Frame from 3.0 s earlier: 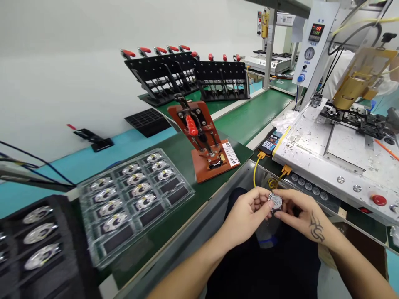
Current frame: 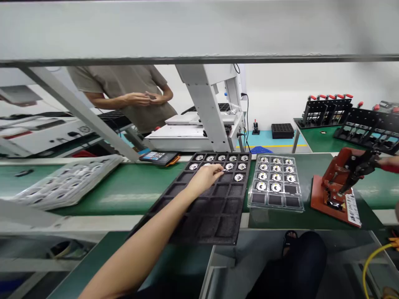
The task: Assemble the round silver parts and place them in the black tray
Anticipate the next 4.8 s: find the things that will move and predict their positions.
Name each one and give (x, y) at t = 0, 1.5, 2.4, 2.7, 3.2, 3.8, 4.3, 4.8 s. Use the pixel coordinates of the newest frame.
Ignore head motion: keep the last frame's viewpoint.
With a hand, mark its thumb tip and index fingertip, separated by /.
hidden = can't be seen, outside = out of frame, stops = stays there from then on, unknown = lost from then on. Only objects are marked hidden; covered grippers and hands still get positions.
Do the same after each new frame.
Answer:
round silver part: (276, 188) outside hidden outside outside outside stops
red-handled press lever: (388, 164) (368, 170) stops
left hand: (225, 172)/(225, 173) outside outside unknown
right hand: outside/(386, 157) outside unknown

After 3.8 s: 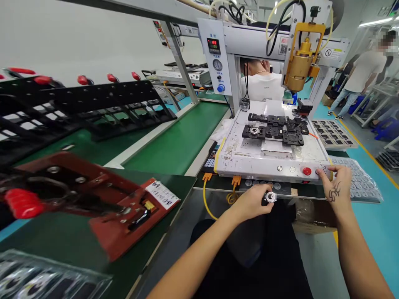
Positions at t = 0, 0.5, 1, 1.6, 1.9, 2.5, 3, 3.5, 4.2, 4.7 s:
round silver part: (270, 198) (268, 207) (268, 206) (253, 202) (237, 212) (229, 225) (227, 229) (228, 229) (225, 219) (217, 228)
small silver disc: hidden hidden hidden (285, 201) (259, 205) (252, 217) (239, 226) (239, 226) hidden hidden
clear tray of silver discs: (265, 185) (258, 190) (263, 190) (260, 184) stops
left hand: (270, 205)/(272, 195) (270, 215)/(272, 205) (269, 213)/(271, 204) (258, 212)/(250, 199) (243, 218)/(239, 206) (233, 224)/(240, 211) (232, 228)/(240, 213) (235, 228)/(242, 214) (232, 226)/(227, 204) (228, 227)/(229, 223)
right hand: (322, 171)/(330, 170) (277, 195)/(273, 192) (284, 209)/(280, 210) (286, 200)/(283, 194) (259, 202)/(263, 204) (252, 212)/(258, 220) (242, 220)/(247, 226) (243, 221)/(248, 227) (235, 216)/(241, 215) (230, 223)/(235, 217)

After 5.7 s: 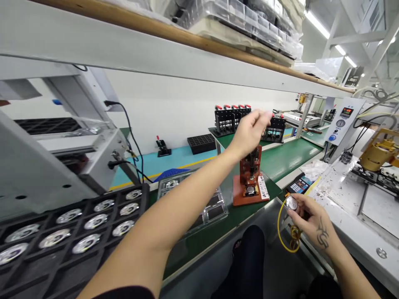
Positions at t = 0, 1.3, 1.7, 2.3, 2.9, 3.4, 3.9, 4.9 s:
round silver part: (251, 190) (158, 190) (38, 238) (25, 278) (29, 269) (22, 276) (22, 276) hidden
round silver part: (371, 175) (371, 175) (371, 175) (371, 175) (371, 175) (371, 175) (371, 175) (358, 184)
round silver part: (291, 203) (250, 190) (251, 193) stops
round silver part: (171, 221) (171, 221) (171, 221) (171, 221) (171, 221) (167, 221) (292, 216) outside
red-handled press lever: (255, 161) (255, 161) (250, 131) (250, 162) (257, 162) stops
left hand: (270, 118)/(266, 130) (159, 192)/(160, 185) (61, 237)/(54, 234) (49, 276)/(47, 276) (74, 252)/(69, 246) (171, 217)/(164, 220) (291, 220)/(295, 223) (356, 191)/(355, 185)
right hand: (291, 211)/(290, 199) (252, 189)/(254, 188) (263, 121)/(256, 125) (253, 175)/(250, 173) (259, 190)/(255, 174) (290, 231)/(285, 219) (286, 227)/(286, 205) outside

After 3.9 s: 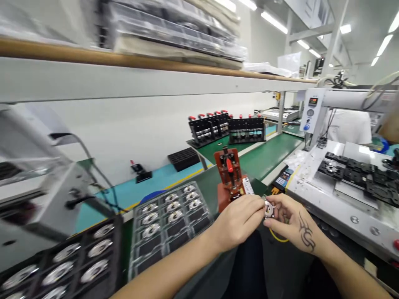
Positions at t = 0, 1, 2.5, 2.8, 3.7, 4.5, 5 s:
round silver part: (330, 169) (332, 164) (335, 233) (330, 244) (335, 232) (333, 232) (313, 222)
round silver part: (269, 209) (393, 200) (338, 162) (338, 162) (338, 162) (338, 162) hidden
small silver disc: hidden hidden hidden (335, 239) hidden (356, 248) (329, 244)
clear tray of silver discs: hidden (326, 218) hidden (325, 231) (321, 226) (318, 220) (318, 220)
left hand: (263, 214)/(269, 215) (330, 172)/(330, 166) (327, 249)/(333, 240) (320, 258)/(330, 249) (329, 246)/(336, 238) (328, 247)/(330, 236) (311, 232)/(312, 229)
right hand: (264, 221)/(264, 201) (384, 204)/(390, 197) outside (344, 247)/(335, 242) (363, 267)/(359, 267) (358, 244)/(360, 254) (333, 239)/(336, 254)

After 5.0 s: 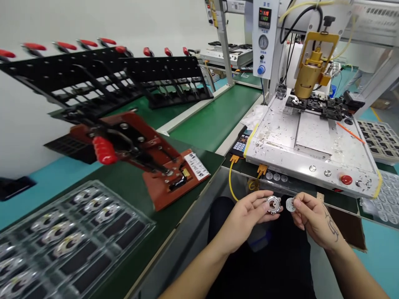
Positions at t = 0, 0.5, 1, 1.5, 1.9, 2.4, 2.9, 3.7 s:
round silver part: (273, 204) (270, 210) (270, 212) (269, 209) (266, 200) (253, 204) (236, 207) (216, 177)
small silver disc: (291, 204) (278, 209) (271, 213) hidden hidden hidden hidden hidden
left hand: (273, 205)/(274, 195) (268, 209)/(273, 197) (268, 213)/(273, 199) (272, 216)/(275, 202) (263, 209)/(263, 187) (255, 209)/(254, 208) (230, 207)/(229, 200) (42, 126)/(70, 128)
right hand: (294, 200)/(297, 209) (282, 205)/(285, 213) (275, 208)/(278, 215) (273, 209)/(280, 215) (267, 202)/(268, 204) (254, 209)/(258, 198) (243, 212)/(232, 201) (217, 182)/(213, 172)

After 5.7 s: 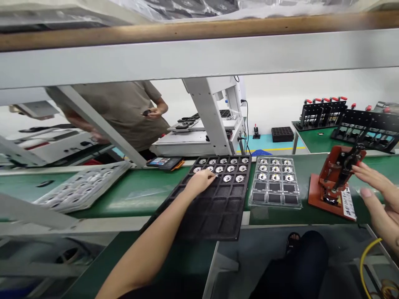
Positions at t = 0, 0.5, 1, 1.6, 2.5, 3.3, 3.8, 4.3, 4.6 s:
round silver part: (276, 177) (276, 175) (306, 179) outside hidden outside stops
left hand: (217, 178)/(216, 180) (278, 174)/(278, 175) (309, 182)/(309, 183) unknown
right hand: (358, 189)/(348, 179) (395, 264)/(386, 249) unknown

